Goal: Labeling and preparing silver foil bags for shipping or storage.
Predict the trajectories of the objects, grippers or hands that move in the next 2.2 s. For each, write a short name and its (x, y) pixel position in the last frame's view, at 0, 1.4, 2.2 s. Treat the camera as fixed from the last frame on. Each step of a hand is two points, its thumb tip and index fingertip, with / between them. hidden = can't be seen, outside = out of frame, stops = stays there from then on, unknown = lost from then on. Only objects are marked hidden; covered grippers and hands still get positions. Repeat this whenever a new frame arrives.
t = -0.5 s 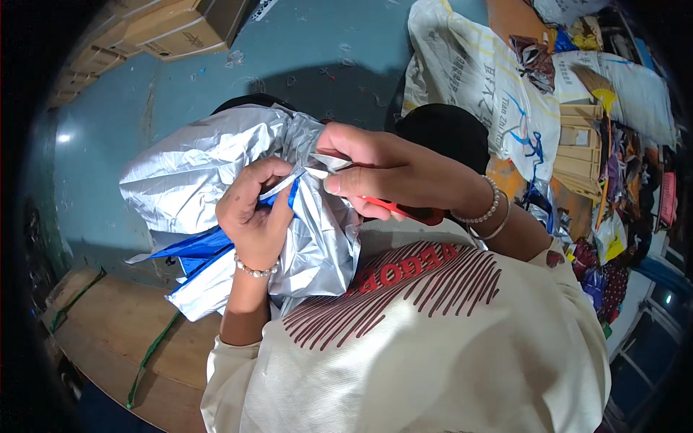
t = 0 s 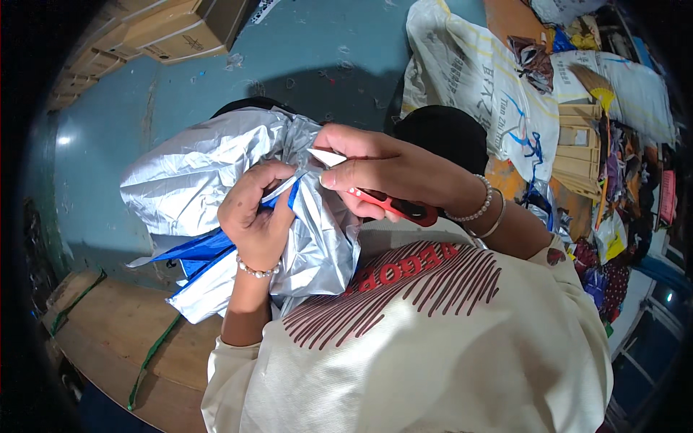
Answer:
red-handled scissors: (366, 195) (347, 165) (350, 160)
right hand: (335, 183)/(326, 179) (335, 159)/(326, 150) (334, 155)/(338, 154)

